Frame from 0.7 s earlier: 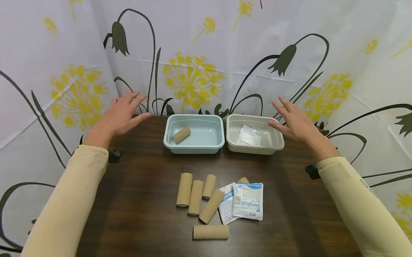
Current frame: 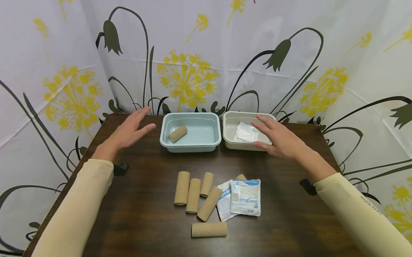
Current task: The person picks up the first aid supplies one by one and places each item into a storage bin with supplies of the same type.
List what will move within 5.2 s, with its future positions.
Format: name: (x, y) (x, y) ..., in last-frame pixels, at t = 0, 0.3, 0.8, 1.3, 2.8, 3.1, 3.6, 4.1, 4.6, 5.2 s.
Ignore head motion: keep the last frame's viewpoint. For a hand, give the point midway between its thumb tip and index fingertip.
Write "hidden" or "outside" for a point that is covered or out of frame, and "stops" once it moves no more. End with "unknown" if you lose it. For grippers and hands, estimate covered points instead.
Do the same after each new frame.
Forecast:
white Surgical dressing packet: (245, 197) (245, 197) (245, 197) (244, 198) (253, 131) (251, 131) (251, 134) stops
left hand: (146, 117) (151, 130) (159, 136) stops
right hand: (244, 134) (237, 165) (233, 200) (232, 201) (252, 133) (248, 133) (246, 135) (248, 150) (228, 190) (220, 203)

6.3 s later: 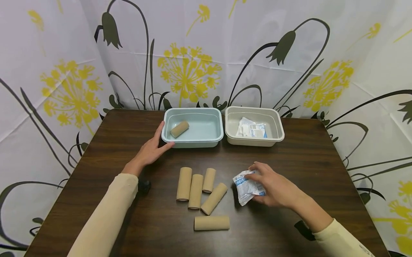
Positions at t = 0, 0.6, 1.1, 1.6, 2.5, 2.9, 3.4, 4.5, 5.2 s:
white packet with blue stripe: (248, 187) (249, 142) (246, 128) (244, 126) stops
cardboard tube: (260, 179) (260, 179) (260, 179) (260, 179) (260, 179) (260, 178) (258, 178) (223, 151) (218, 127)
right hand: (239, 186) (240, 147) (237, 130) (234, 126) (243, 161) (246, 174) (247, 176) (214, 146) (211, 123)

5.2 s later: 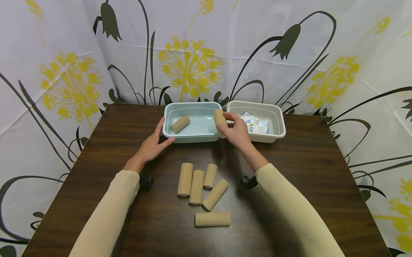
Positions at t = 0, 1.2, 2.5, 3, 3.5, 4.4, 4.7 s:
cardboard tube: (221, 123) (208, 128) (205, 126) stops
long cardboard tube: (212, 219) (212, 219) (213, 219) (212, 220) (213, 220) (215, 196) (216, 169)
right hand: (213, 119) (203, 126) (209, 219) (209, 220) (209, 221) (213, 198) (213, 171)

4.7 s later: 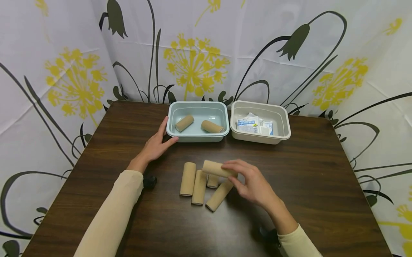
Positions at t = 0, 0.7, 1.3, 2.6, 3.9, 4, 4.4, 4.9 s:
long cardboard tube: (220, 169) (224, 127) (223, 118) (195, 130) stops
right hand: (217, 171) (224, 131) (222, 124) (191, 125) (220, 172) (218, 179) (212, 192) (213, 195)

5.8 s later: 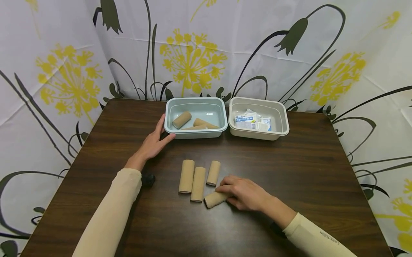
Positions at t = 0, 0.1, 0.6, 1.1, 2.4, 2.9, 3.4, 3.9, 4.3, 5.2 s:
cardboard tube: (220, 196) (220, 196) (220, 200) (218, 196) (208, 114) (207, 115) (209, 116) stops
short cardboard tube: (213, 173) (213, 173) (213, 173) (213, 173) (213, 173) (213, 173) (213, 173) (213, 173) (213, 175) (218, 181)
right hand: (213, 194) (213, 194) (214, 197) (213, 194) (203, 117) (202, 115) (203, 121) (203, 150) (207, 171) (211, 179)

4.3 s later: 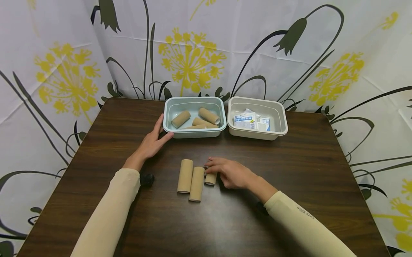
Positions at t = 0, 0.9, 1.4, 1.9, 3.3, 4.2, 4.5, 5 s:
short cardboard tube: (211, 175) (217, 181) (224, 181) (217, 152) (186, 123) stops
slim cardboard tube: (196, 184) (196, 184) (196, 184) (196, 184) (196, 184) (196, 184) (199, 187) (203, 194)
right hand: (206, 171) (209, 179) (216, 179) (209, 152) (183, 121) (188, 171) (193, 177) (196, 188)

